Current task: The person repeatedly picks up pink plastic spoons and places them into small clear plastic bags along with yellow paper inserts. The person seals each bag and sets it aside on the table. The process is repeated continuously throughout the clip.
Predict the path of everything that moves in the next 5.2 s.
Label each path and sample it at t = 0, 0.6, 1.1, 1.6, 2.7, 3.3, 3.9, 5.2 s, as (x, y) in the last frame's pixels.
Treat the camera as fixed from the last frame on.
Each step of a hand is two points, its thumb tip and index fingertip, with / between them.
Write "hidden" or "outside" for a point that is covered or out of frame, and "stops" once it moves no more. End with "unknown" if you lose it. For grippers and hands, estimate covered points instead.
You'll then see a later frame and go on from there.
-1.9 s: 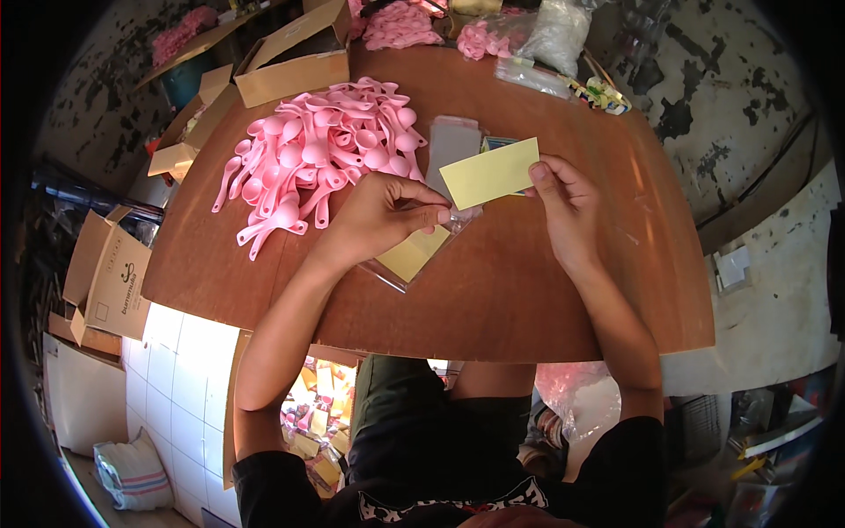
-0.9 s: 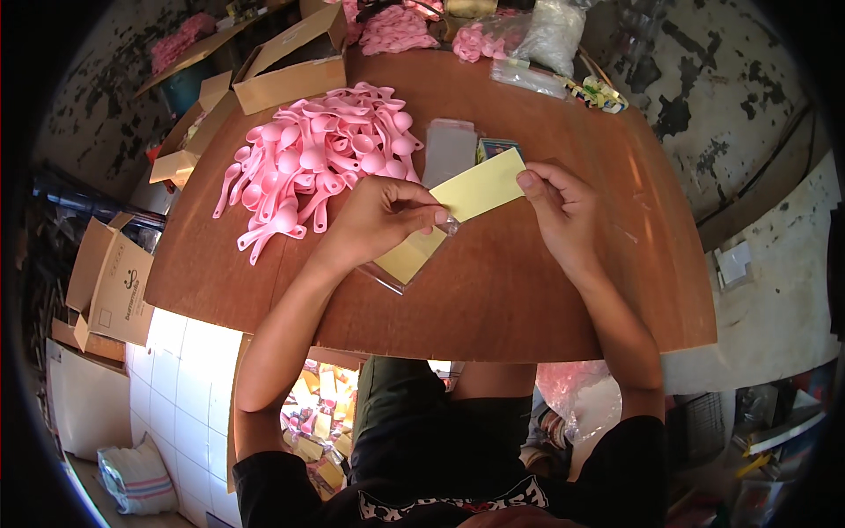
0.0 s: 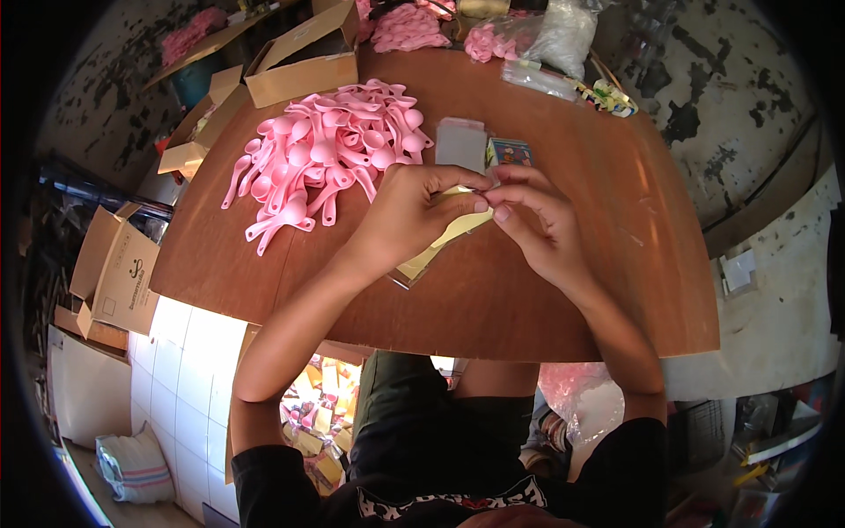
yellow-backed printed card: (465, 222) (400, 232) (347, 241) (307, 243) (411, 234) (496, 258) hidden (462, 291)
small clear plastic bag: (473, 211) (417, 245) (372, 273) (354, 273) (447, 267) (475, 223) (477, 272) (487, 246)
pink plastic spoon: hidden (371, 201) (371, 201) (381, 209) (452, 277) hidden hidden hidden
left hand: (481, 204)/(483, 184) (505, 227)/(515, 186) (343, 239)/(374, 228) (308, 230)/(330, 226) (401, 221)/(450, 222) (482, 223)/(458, 173) (464, 258)/(473, 239) (461, 214)/(466, 201)
right hand: (495, 211)/(490, 198) (497, 228)/(493, 219) (419, 306)/(401, 291) (370, 190)/(381, 173) (485, 292)/(475, 282) (498, 193)/(506, 205) (507, 237)/(500, 225) (583, 210)/(575, 187)

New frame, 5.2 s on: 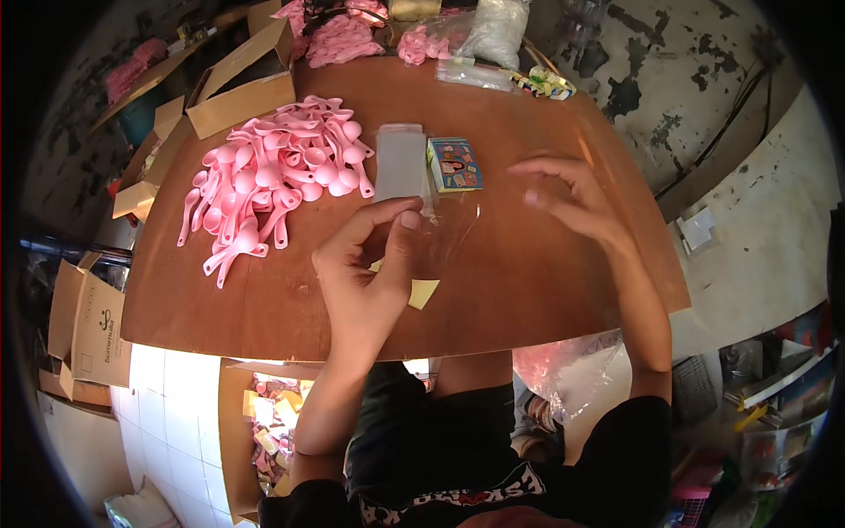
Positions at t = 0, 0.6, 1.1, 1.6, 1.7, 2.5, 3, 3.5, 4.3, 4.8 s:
small clear plastic bag: (436, 244) (412, 248) (418, 260) (416, 270) (416, 270) hidden hidden hidden hidden hidden
pink plastic spoon: hidden (390, 235) (396, 245) (392, 253) (393, 253) hidden hidden hidden hidden hidden
yellow-backed printed card: (370, 279) (370, 279) (370, 279) (370, 279) (370, 279) (370, 279) (366, 254) (381, 265) (373, 278) (373, 271)
small clear plastic bag: (330, 277) (330, 277) (330, 277) (330, 277) (330, 277) (330, 277) (360, 261) (358, 274) (360, 246) (345, 241)
left hand: (407, 217)/(410, 203) (402, 246)/(394, 211) (381, 231)/(388, 214) (368, 249)/(386, 244) (368, 249)/(385, 246) (337, 447)/(331, 418) (373, 285)/(359, 251) (395, 250)/(393, 234) (398, 232)/(398, 207) (396, 230)/(398, 202)
right hand: (529, 196)/(518, 174) (436, 217)/(427, 210) (449, 227)/(438, 215) (453, 240)/(441, 243) (454, 241)/(441, 242) (403, 261)/(400, 243) (402, 226)/(392, 205) (423, 238)/(414, 227) (407, 247)/(401, 232) (396, 259)/(388, 244)

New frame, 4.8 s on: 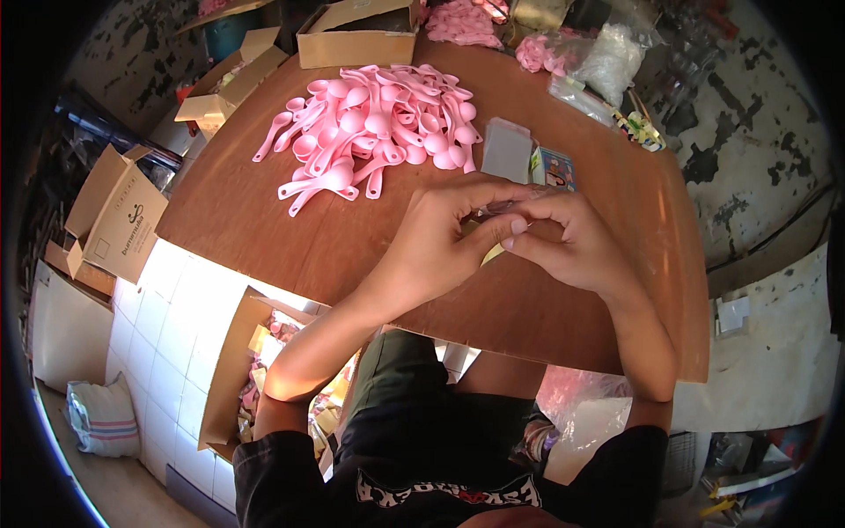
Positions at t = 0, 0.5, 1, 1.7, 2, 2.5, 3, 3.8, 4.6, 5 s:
yellow-backed printed card: (494, 251) (471, 244) (449, 237) (434, 265) (420, 259) (454, 269) (457, 277) (508, 267) (449, 328) (451, 291)
small clear plastic bag: (499, 214) (482, 216) (465, 218) (449, 235) (435, 237) (468, 245) (475, 237) (515, 232) (507, 267) (476, 234)
pink plastic spoon: hidden hidden hidden (413, 83) (488, 84) (529, 186) (491, 220) hidden (475, 277) (447, 244)
left hand: (515, 221)/(523, 195) (510, 208)/(520, 197) (471, 235)/(458, 183) (453, 260)/(442, 231) (443, 251)/(432, 220) (471, 268)/(467, 221) (481, 271)/(476, 213) (526, 215)/(524, 170) (489, 243)/(505, 232) (449, 201)/(469, 178)
right hand: (502, 248)/(497, 230) (487, 263)/(482, 242) (499, 191)/(485, 192) (438, 98)/(433, 80) (537, 93)/(530, 81) (575, 157)/(562, 138) (520, 193)/(525, 184) (551, 201)/(547, 184) (598, 192)/(594, 198) (691, 236)/(693, 233)

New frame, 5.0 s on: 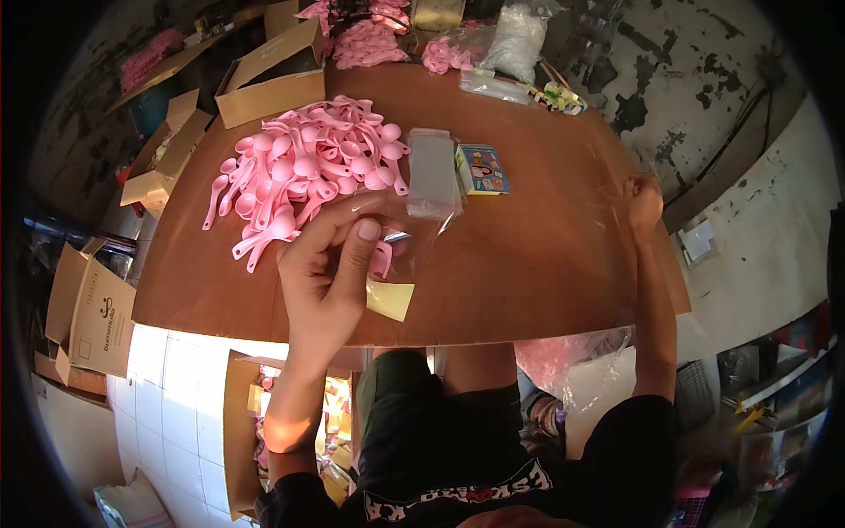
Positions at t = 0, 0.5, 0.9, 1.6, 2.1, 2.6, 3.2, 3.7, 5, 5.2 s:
yellow-backed printed card: (388, 298) (423, 267) (464, 219) (430, 277) (429, 281) (429, 284) (426, 284) (400, 317) hidden hidden
small clear plastic bag: (405, 244) (434, 231) (463, 191) (427, 248) (427, 252) (429, 264) (428, 268) (402, 300) hidden hidden
pink plastic spoon: (380, 260) (416, 234) (455, 197) (414, 244) (415, 247) (415, 248) (415, 249) (386, 283) hidden hidden
left hand: (370, 223)/(384, 198) (410, 202)/(415, 187) (450, 227)/(404, 165) (431, 259)/(419, 219) (401, 236)/(411, 225) (402, 240)/(414, 225) (392, 245)/(413, 239) (390, 310)/(382, 279) outside (447, 403)/(432, 367)
right hand: (628, 181)/(629, 178) (609, 178)/(603, 162) (462, 175)/(462, 162) (451, 235)/(441, 224) (451, 234)/(443, 222) (453, 234)/(443, 226) (459, 243)/(446, 244) (445, 264)/(441, 243) (438, 201)/(438, 199) (442, 184)/(440, 184)

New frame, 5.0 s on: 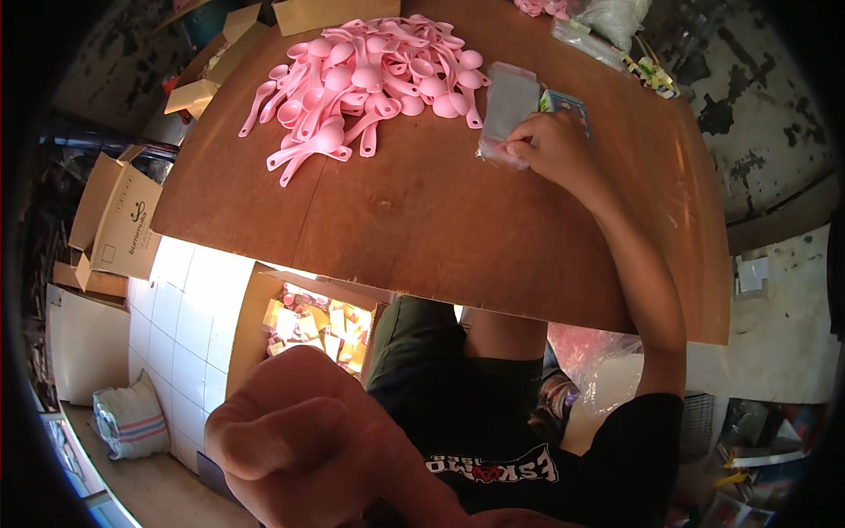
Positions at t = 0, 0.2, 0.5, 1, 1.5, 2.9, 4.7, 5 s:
yellow-backed printed card: hidden hidden hidden hidden (578, 117) (578, 117) (550, 163) (553, 174)
small clear plastic bag: hidden hidden (509, 115) (509, 115) (506, 122) (514, 125) (517, 150) (554, 157)
left hand: outside (492, 412)/(490, 367) (453, 205)/(475, 177) (462, 155)/(482, 129) (468, 145)/(493, 106) (479, 146)/(489, 138) (539, 166)/(545, 125) (555, 159)/(563, 142)
right hand: (517, 146)/(517, 144) (526, 128)/(523, 127) (528, 137)/(524, 133) (519, 151)/(521, 150) (529, 139)/(530, 140) (637, 472)/(637, 488) (594, 147)/(593, 137) (563, 180)/(563, 160)

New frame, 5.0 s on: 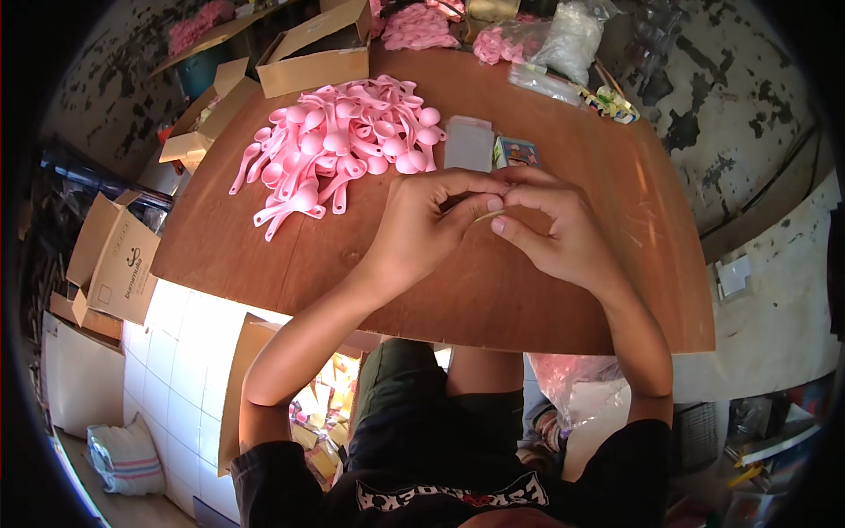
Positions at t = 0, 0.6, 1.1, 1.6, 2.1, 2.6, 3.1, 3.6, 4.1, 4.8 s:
yellow-backed printed card: (488, 214) (411, 202) (389, 234) (311, 257) (336, 261) (341, 245) (365, 230) (387, 238) (411, 240) (452, 250)
small clear plastic bag: (499, 198) (448, 212) (418, 263) (358, 283) (387, 292) (390, 271) (411, 254) (438, 259) (463, 249) (478, 226)
pink plastic spoon: (428, 150) (428, 150) (428, 150) (428, 150) (431, 148) (449, 147) (489, 283) (450, 269) (476, 249) (478, 233)
left hand: (491, 201)/(498, 184) (403, 242)/(428, 224) (403, 232)/(420, 205) (314, 243)/(319, 222) (338, 246)/(347, 228) (326, 219)/(348, 211) (329, 203)/(364, 198) (366, 213)/(399, 212) (402, 214)/(445, 215) (488, 236)/(456, 175)
right hand: (498, 219)/(498, 200) (489, 227)/(481, 213) (450, 283)/(438, 261) (434, 244)/(419, 234) (432, 175)/(435, 156) (468, 162)/(469, 154) (528, 306)/(531, 295) (486, 309)/(491, 281) (529, 261)/(519, 243) (521, 199)/(511, 186)

